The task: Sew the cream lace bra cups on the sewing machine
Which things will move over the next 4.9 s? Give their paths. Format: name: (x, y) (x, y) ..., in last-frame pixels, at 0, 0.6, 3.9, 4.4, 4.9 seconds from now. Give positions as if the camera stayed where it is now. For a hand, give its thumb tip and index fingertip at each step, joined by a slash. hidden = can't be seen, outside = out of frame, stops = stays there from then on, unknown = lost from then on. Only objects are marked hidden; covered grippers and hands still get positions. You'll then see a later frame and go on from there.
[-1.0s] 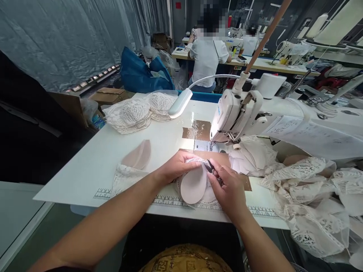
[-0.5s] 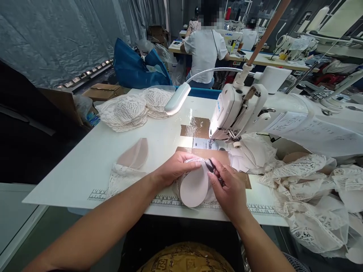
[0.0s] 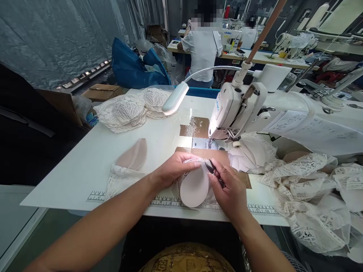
cream lace bra cup: (195, 187) (196, 187) hidden hidden outside

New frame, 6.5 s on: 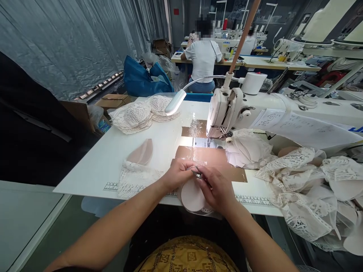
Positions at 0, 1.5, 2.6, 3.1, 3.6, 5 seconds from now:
cream lace bra cup: (194, 196) (195, 189) (195, 188) (197, 185) (195, 191) (203, 205)
metal thread snips: (201, 177) (205, 170) (203, 169) (214, 168) stops
left hand: (203, 169)/(200, 176) (198, 164)/(199, 174) (198, 164)/(198, 173) (198, 164)/(193, 175) (194, 164)/(195, 179) (209, 188)/(202, 191)
right hand: (201, 179)/(198, 165) (204, 173)/(203, 162) (204, 173)/(202, 162) (213, 169)/(212, 160) (204, 175)/(201, 177) (211, 180)/(207, 181)

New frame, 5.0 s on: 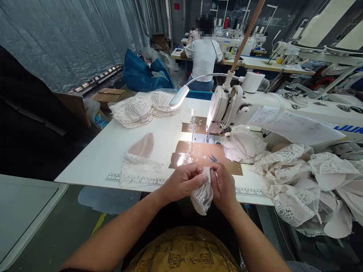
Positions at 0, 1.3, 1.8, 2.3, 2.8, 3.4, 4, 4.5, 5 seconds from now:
cream lace bra cup: (202, 193) (205, 202) (213, 200) (197, 184) (195, 192) (193, 196) (196, 190) (192, 200) (193, 194)
metal thread snips: (213, 160) (217, 163) (221, 168) (229, 166) (234, 165) stops
left hand: (208, 177)/(202, 180) (187, 164)/(187, 174) (206, 187)/(206, 187) (194, 172)/(192, 174) (197, 189)/(199, 180) (192, 188)/(193, 187) (173, 178)/(168, 176) (190, 195)/(191, 178) (193, 191)/(195, 187)
right hand: (210, 171)/(206, 171) (226, 177)/(231, 189) (206, 170)/(209, 182) (218, 172)/(215, 167) (201, 184)/(202, 187) (198, 191)/(198, 197) (204, 191)/(209, 192) (197, 197)/(199, 199) (198, 189)/(199, 194)

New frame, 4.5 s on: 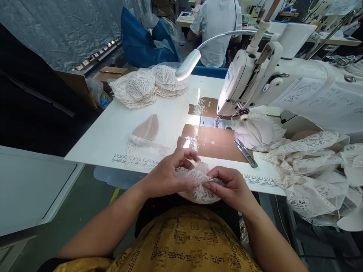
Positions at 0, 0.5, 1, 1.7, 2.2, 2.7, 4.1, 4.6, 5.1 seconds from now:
cream lace bra cup: (199, 186) (201, 180) (203, 181) (206, 183) (211, 166) (214, 164) (210, 162) (189, 97) (201, 123)
left hand: (198, 181)/(199, 164) (201, 178)/(202, 173) (203, 175)/(203, 176) (208, 172)/(203, 178) (197, 170)/(210, 161) (204, 179)/(209, 166) (216, 155)/(213, 159) (195, 106)/(191, 114) (219, 142)/(213, 144)
right hand: (204, 183)/(206, 185) (206, 175)/(207, 180) (206, 176)/(206, 180) (208, 176)/(207, 180) (231, 155)/(229, 159) (236, 151)/(237, 150) (215, 155)/(218, 162) (237, 138)/(233, 141) (224, 135)/(216, 138)

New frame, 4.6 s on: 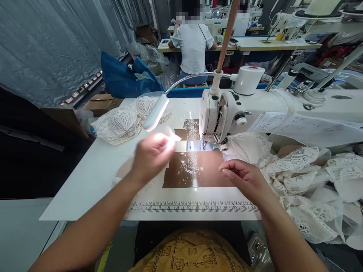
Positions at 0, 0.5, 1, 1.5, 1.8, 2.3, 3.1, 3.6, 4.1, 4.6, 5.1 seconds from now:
cream lace bra cup: (164, 141) (186, 155) (190, 164) (190, 150) (189, 149) (187, 142) (159, 156) (159, 156) (124, 169) stops
cream lace bra cup: (123, 174) (123, 174) (123, 174) (123, 174) (123, 174) (123, 174) (127, 180) (186, 198) (250, 186) (178, 207) (184, 232)
left hand: (175, 144)/(173, 151) (208, 170)/(202, 172) (201, 161)/(205, 158) (200, 154)/(203, 154) (198, 154)/(204, 151) (197, 152)/(201, 144) (104, 186)/(108, 191) (170, 182)/(171, 179) (145, 198)/(141, 170) (158, 206)/(171, 193) (168, 222)/(167, 176)
right hand: (223, 171)/(220, 172) (212, 162)/(205, 165) (214, 163)/(205, 161) (215, 159)/(206, 157) (215, 160)/(204, 155) (215, 161)/(204, 155) (206, 167)/(200, 161) (181, 195)/(177, 182) (216, 217)/(210, 203) (200, 198)/(202, 200) (191, 230)/(188, 233)

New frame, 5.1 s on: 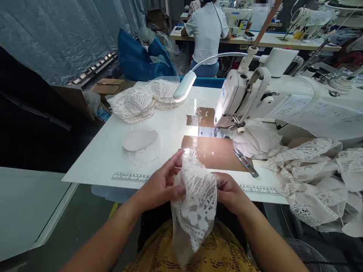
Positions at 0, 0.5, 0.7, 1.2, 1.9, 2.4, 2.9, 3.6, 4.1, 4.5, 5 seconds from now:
cream lace bra cup: (195, 202) (198, 182) (196, 179) (191, 179) (191, 183) (190, 176) (186, 194) (192, 183) (196, 179) (195, 164) (197, 133)
left hand: (185, 187)/(181, 153) (187, 187)/(191, 170) (187, 187)/(191, 166) (185, 175)/(191, 163) (174, 160)/(178, 158) (190, 179)/(191, 159) (181, 195)/(186, 164) (196, 172)/(200, 171) (201, 163)/(205, 166) (195, 145)/(191, 152) (208, 142)/(210, 147)
right hand: (209, 193)/(203, 198) (213, 171)/(209, 166) (211, 170)/(212, 182) (203, 177)/(206, 183) (208, 181)/(212, 189) (209, 172)/(205, 164) (194, 189)/(195, 188) (201, 168)/(204, 175) (206, 165)/(209, 172) (218, 158)/(218, 160) (226, 141)/(220, 143)

